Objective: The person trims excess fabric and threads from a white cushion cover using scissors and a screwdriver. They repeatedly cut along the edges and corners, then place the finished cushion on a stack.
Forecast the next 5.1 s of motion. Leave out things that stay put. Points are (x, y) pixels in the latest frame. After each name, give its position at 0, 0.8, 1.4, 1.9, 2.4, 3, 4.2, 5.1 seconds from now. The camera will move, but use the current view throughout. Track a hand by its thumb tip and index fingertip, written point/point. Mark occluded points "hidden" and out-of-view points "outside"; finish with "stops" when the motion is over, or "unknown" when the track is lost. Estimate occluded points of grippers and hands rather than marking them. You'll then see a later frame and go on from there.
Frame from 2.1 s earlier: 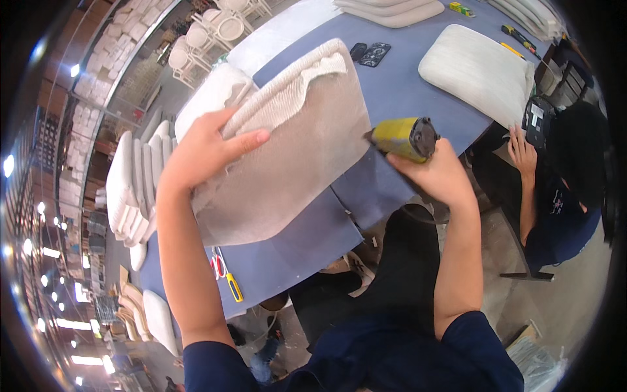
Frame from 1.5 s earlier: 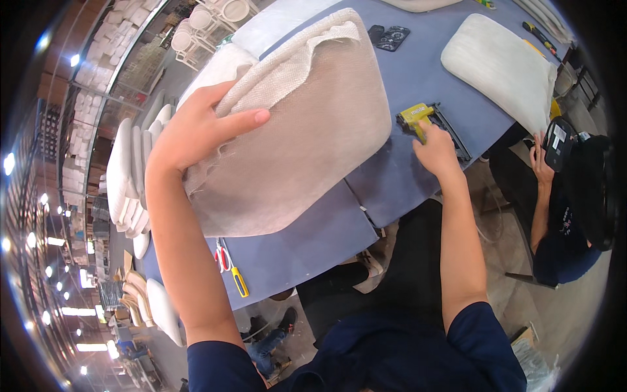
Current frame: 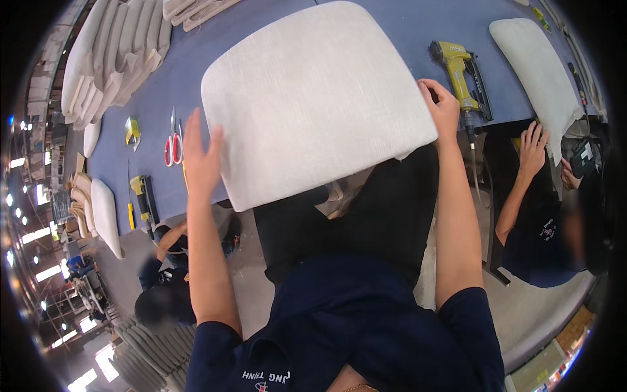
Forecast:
white seat cushion with frayed stapled edge: (313, 103) (308, 99) (308, 99) (308, 99) (308, 99) (308, 99) (345, 19) (291, 14)
yellow and black screwdriver: (184, 167) (184, 167) (246, 163) (453, 173) (487, 154) (274, 231) (74, 177) hidden
left hand: (222, 131)/(195, 113) (235, 145)/(219, 126) (254, 174)/(249, 152) (404, 167)/(416, 140) (396, 141)/(397, 131) (285, 223)/(291, 226) (63, 146)/(102, 118) outside
right hand: (419, 87)/(419, 84) (430, 80)/(429, 82) (421, 154)/(419, 149) (427, 166)/(434, 148) (465, 133)/(464, 132) (320, 237)/(312, 199) (250, 82)/(195, 51) unknown

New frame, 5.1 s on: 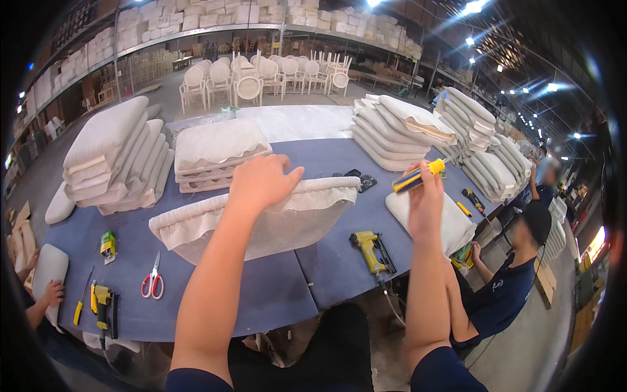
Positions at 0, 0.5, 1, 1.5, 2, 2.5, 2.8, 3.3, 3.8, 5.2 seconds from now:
white seat cushion with frayed stapled edge: (269, 218) (261, 214) (262, 211) (260, 212) (259, 211) (264, 214) (262, 211) (260, 214) (266, 213) (247, 218)
yellow and black screwdriver: (429, 171) (400, 145) (372, 142) (361, 140) (399, 119) (387, 147) (375, 151) (372, 144) (278, 125) (85, 180)
left hand: (298, 173)/(283, 173) (293, 163)/(280, 166) (295, 163)/(282, 165) (296, 160)/(282, 162) (295, 162)/(281, 165) (296, 163)/(281, 166) (293, 161)/(279, 165) (299, 162)/(284, 164) (289, 132)/(280, 130) (103, 172)/(117, 184)
right hand: (426, 164)/(420, 159) (385, 139)/(393, 139) (356, 148)/(371, 136) (348, 143)/(366, 131) (374, 120)/(385, 115) (367, 150)/(377, 150) (368, 148)/(375, 150) (361, 146)/(371, 140) (281, 147)/(278, 118) (268, 164)/(276, 173)

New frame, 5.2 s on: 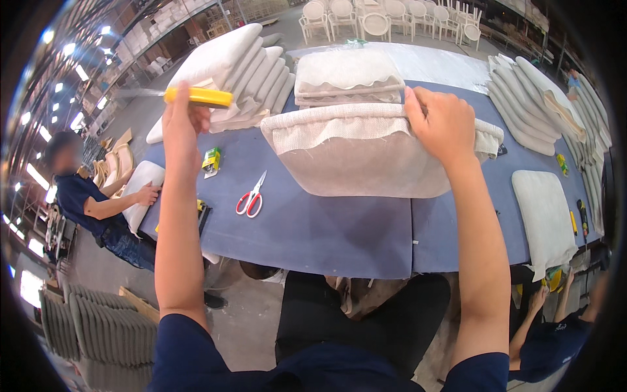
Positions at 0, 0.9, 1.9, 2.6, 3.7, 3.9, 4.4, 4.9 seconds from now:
white seat cushion with frayed stapled edge: (372, 152) (370, 149) (379, 229) (364, 202) stops
yellow and black screwdriver: (181, 95) (202, 122) (238, 210) (222, 213) (304, 242) (372, 292) (449, 204) (459, 205)
left hand: (204, 85)/(222, 98) (218, 114)/(228, 121) (234, 195)/(247, 206) (228, 206)/(234, 222) (314, 247)/(316, 226) (378, 296)/(379, 290) (457, 211)/(454, 190) (454, 208)/(454, 196)
right hand: (409, 94)/(416, 108) (409, 90)/(415, 102) (492, 221)/(476, 203) (460, 209)/(460, 197) (448, 230)/(455, 215) (448, 228)/(454, 216) (454, 228)/(461, 217) (455, 229)/(461, 219)

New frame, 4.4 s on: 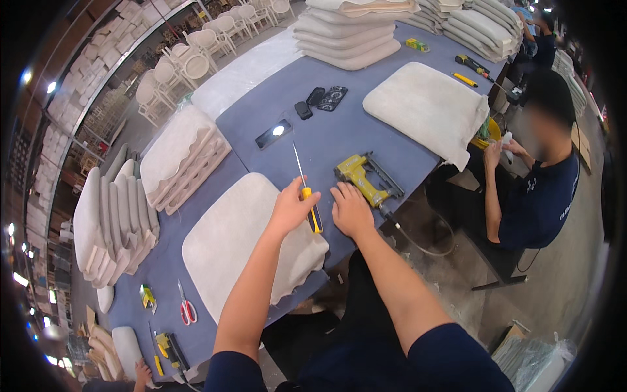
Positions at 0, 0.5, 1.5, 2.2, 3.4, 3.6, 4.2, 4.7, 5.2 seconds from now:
white seat cushion with frayed stapled edge: (245, 245) (245, 245) (245, 245) (245, 245) (245, 245) (245, 245) (245, 245) (246, 276) (271, 255)
yellow and black screwdriver: (308, 196) (325, 182) (311, 179) stops
left hand: (318, 197)/(304, 179) (322, 189)/(316, 178) (280, 126)/(278, 126) (221, 146)/(219, 144) (233, 368)/(222, 362) (223, 335)/(211, 327) (238, 295)/(228, 288) (204, 325)/(199, 316) (228, 376)/(217, 325)
right hand: (337, 204)/(336, 189) (338, 205)/(336, 191) (326, 197)/(326, 193) (325, 195)/(325, 191) (335, 204)/(328, 192) (341, 207)/(335, 194) (343, 207)/(338, 198) (320, 248)/(329, 228) (329, 268)/(327, 232)

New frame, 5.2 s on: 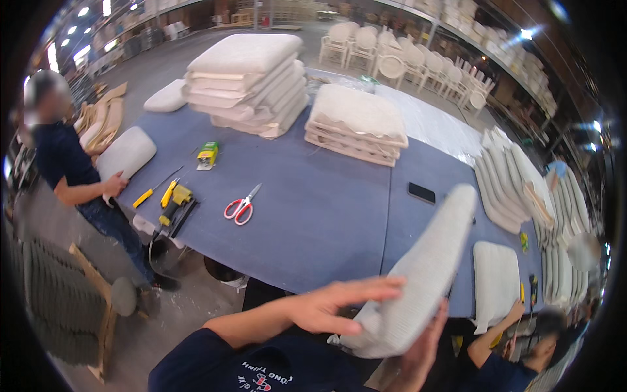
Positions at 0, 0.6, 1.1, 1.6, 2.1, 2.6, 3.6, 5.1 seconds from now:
white seat cushion with frayed stapled edge: (421, 279) (440, 320) (370, 262) (332, 253) (346, 225) (350, 227) (331, 255) hidden
left hand: (358, 330)/(395, 291) (367, 328)/(367, 336) (285, 260)/(278, 254) (263, 235)/(266, 234) (246, 188)/(272, 186) (245, 187)/(268, 184) (237, 280)/(240, 285) unknown
right hand: (432, 314)/(434, 295) (477, 321)/(478, 299) (432, 317)/(430, 297) (393, 302)/(393, 294) (454, 257)/(431, 242) (455, 261)/(430, 242) (407, 304)/(399, 299) (374, 213)/(380, 204)

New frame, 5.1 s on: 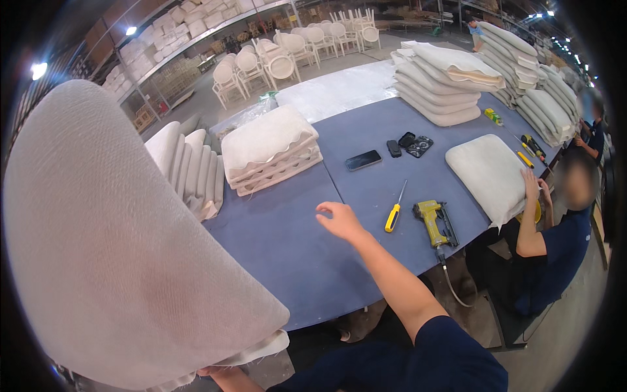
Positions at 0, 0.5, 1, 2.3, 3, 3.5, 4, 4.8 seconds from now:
white seat cushion with frayed stapled edge: hidden (137, 193) (218, 110) (255, 133) stops
white seat cushion with open cover: (129, 305) (129, 305) (129, 305) (129, 305) (129, 305) (150, 252) (287, 224) (291, 250)
right hand: (316, 220)/(318, 207) (342, 228)/(350, 215) (346, 230)/(354, 216) (350, 231)/(355, 215) (356, 239)/(359, 225) (354, 239)/(357, 225) (395, 206)/(380, 196) (365, 249)/(366, 217)

